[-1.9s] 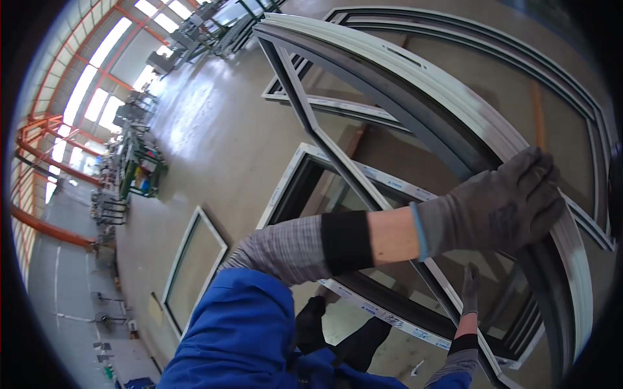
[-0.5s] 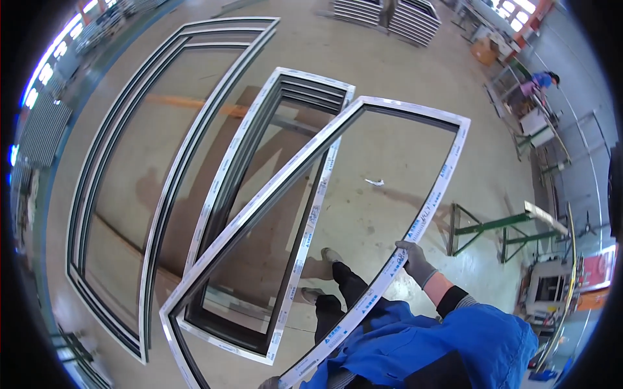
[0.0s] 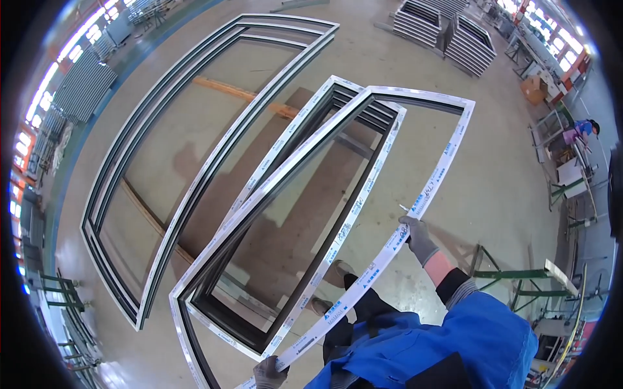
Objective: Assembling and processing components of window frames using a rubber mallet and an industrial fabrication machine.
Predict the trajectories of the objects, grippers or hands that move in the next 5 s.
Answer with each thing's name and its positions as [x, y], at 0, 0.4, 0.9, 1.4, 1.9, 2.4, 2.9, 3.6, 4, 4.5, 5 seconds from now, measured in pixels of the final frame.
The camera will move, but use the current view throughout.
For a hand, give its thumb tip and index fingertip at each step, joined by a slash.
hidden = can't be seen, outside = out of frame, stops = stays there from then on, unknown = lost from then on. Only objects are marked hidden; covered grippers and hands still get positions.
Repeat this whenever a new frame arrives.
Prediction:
large white and dark window frame: [321, 233] [317, 214] [313, 205] [307, 220] [288, 246] [317, 219] [322, 209] [356, 151] [356, 151] hidden hidden
left hand: [288, 366]/[277, 356] [308, 344]/[299, 341] [328, 332]/[320, 327] [331, 320]/[325, 312] [332, 328]/[320, 314] [329, 327]/[322, 314] [330, 317]/[318, 305] [380, 227]/[375, 221] [423, 168]/[425, 173] [489, 142]/[484, 143] [506, 164]/[501, 163]
right hand: [400, 218]/[403, 220] [386, 189]/[387, 191] [389, 206]/[390, 206] [393, 210]/[388, 206] [386, 216]/[384, 215] [381, 222]/[382, 223] [389, 290]/[398, 282] [451, 256]/[450, 258] [477, 241]/[473, 248] [497, 222]/[493, 227] [538, 199]/[535, 205]

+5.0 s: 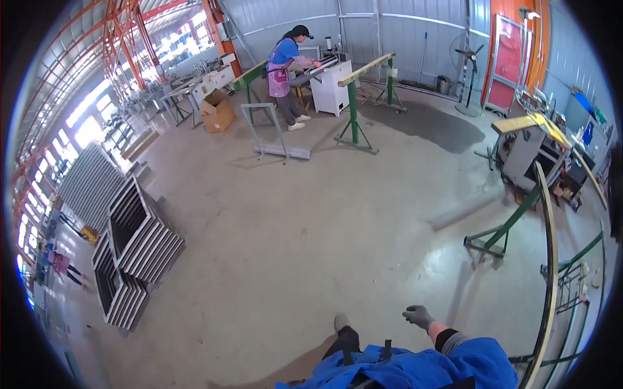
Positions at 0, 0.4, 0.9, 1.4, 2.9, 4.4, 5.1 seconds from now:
left hand: [328, 366]/[325, 369] [287, 233]/[286, 236] [295, 209]/[296, 217] [288, 126]/[287, 130] [316, 68]/[314, 67] stops
right hand: [402, 313]/[407, 310] [396, 269]/[400, 272] [350, 144]/[353, 146] [332, 93]/[333, 94] [325, 65]/[328, 66] [337, 62]/[338, 63] [338, 53]/[339, 52]

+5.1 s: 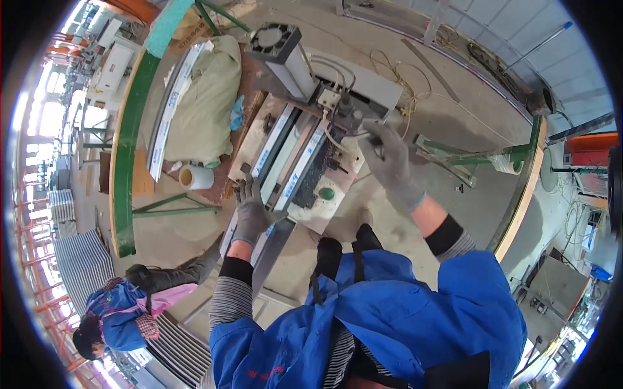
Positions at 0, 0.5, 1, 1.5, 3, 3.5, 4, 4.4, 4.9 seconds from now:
dark grey mitred profile with white film: [261, 170] [267, 158] [253, 171] [246, 183] [265, 157] [262, 168] [257, 184] [266, 186] [164, 252]
dark grey mitred profile with white film: [292, 183] [296, 172] [282, 187] [262, 204] [298, 170] [292, 181] [243, 225] [241, 238] [190, 283]
left hand: [282, 215]/[252, 176] [284, 215]/[255, 177] [288, 214]/[259, 176] [293, 209]/[262, 172] [282, 217]/[252, 176] [285, 217]/[254, 177] [294, 214]/[270, 195] [293, 194]/[301, 186] [203, 286]/[202, 272]
right hand: [362, 139]/[366, 124] [327, 194]/[342, 192] [329, 194]/[335, 190] [335, 189]/[344, 192] [365, 90]/[359, 77] [342, 107]/[341, 94] [292, 146]/[280, 136] [281, 166]/[269, 159] [181, 245]/[179, 233]

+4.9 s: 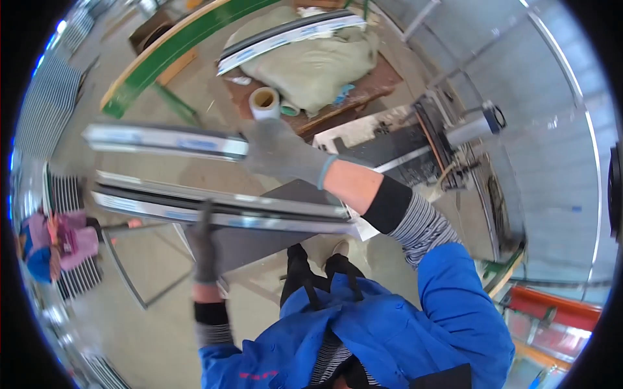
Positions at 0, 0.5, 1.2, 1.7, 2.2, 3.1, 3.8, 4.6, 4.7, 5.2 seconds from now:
dark grey mitred profile with white film: [209, 146] [337, 200] [363, 197] [368, 193] [370, 192] [379, 179] [375, 177] [370, 178] [372, 178] [377, 180]
dark grey mitred profile with white film: [222, 206] [287, 145] [340, 162] [348, 167] [357, 165] [362, 150] [363, 147] [359, 148] [360, 148] [357, 153]
left hand: [202, 217]/[207, 200] [256, 164]/[253, 146] [355, 162]/[352, 149] [359, 170]/[365, 143] [372, 176]/[378, 141] [367, 194]/[368, 146] [366, 193]/[367, 144] [361, 194]/[361, 145] [365, 195]/[363, 146] [374, 196]/[370, 149]
right hand: [245, 156]/[250, 142] [305, 226]/[305, 220] [353, 196]/[355, 199] [373, 185]/[381, 187] [377, 183]/[382, 183] [465, 164]/[464, 161] [376, 210]/[370, 219] stops

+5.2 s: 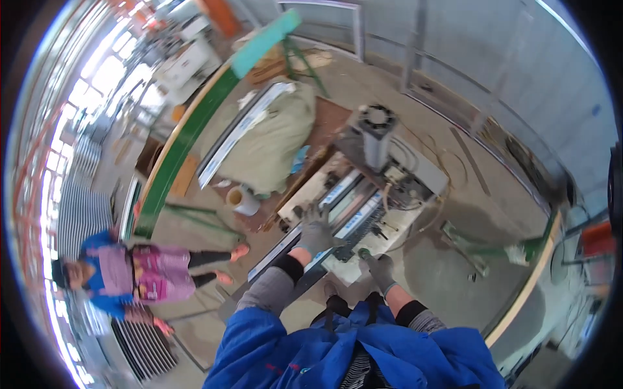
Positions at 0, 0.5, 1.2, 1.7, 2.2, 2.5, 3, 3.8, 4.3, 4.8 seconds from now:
dark grey mitred profile with white film: [341, 229] [336, 240] [337, 236] [331, 240] [317, 254] [323, 257] [292, 288] [285, 287] [261, 307] [261, 307]
dark grey mitred profile with white film: [316, 212] [311, 228] [311, 226] [308, 228] [303, 231] [305, 233] [286, 246] [245, 283] [223, 311] [222, 323]
left hand: [344, 244]/[324, 204] [351, 243]/[331, 203] [344, 244]/[324, 205] [345, 243]/[325, 205] [348, 247]/[333, 217] [339, 248]/[332, 234] [298, 279]/[298, 264] [277, 281]/[276, 275] [236, 318]/[251, 300] [248, 338]/[234, 313]
right hand: [363, 254]/[368, 261] [373, 255]/[377, 264] [410, 176]/[412, 169] [407, 176]/[408, 171] [361, 204]/[354, 191] [327, 225]/[310, 209] [302, 239]/[296, 230] [269, 272]/[261, 260] [255, 291]/[244, 280] [244, 273]/[232, 275]

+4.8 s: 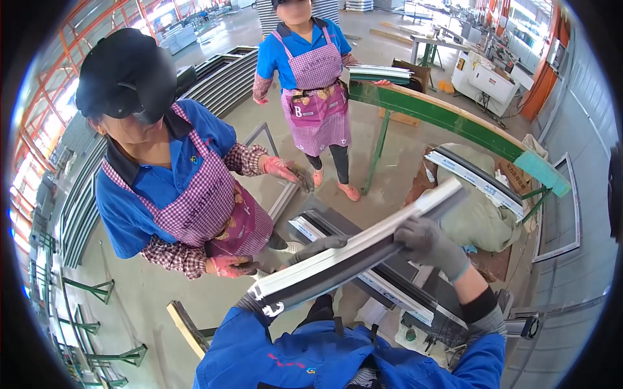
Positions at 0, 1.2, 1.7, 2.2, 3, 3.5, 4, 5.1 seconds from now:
dark grey mitred profile with white film: [362, 272] [345, 269] [333, 261] [361, 262] hidden hidden hidden hidden
dark grey mitred profile with white film: [355, 251] [355, 246] [365, 251] [374, 245] hidden hidden hidden hidden
green and white mitred profile: hidden hidden hidden hidden [421, 157] [421, 157] [421, 157] [427, 284]
left hand: [320, 266]/[349, 246] [358, 272]/[361, 281] [353, 271]/[354, 280] [406, 239]/[401, 241] [458, 219]/[455, 204] [439, 205]/[445, 191] [441, 192]/[453, 174] [429, 258]/[429, 261]
right hand: [403, 252]/[401, 241] [367, 260]/[367, 255] [366, 261]/[365, 253] [417, 249]/[420, 241] [443, 249]/[447, 244] [440, 243]/[445, 239] [425, 253]/[426, 248] [425, 289]/[424, 284]

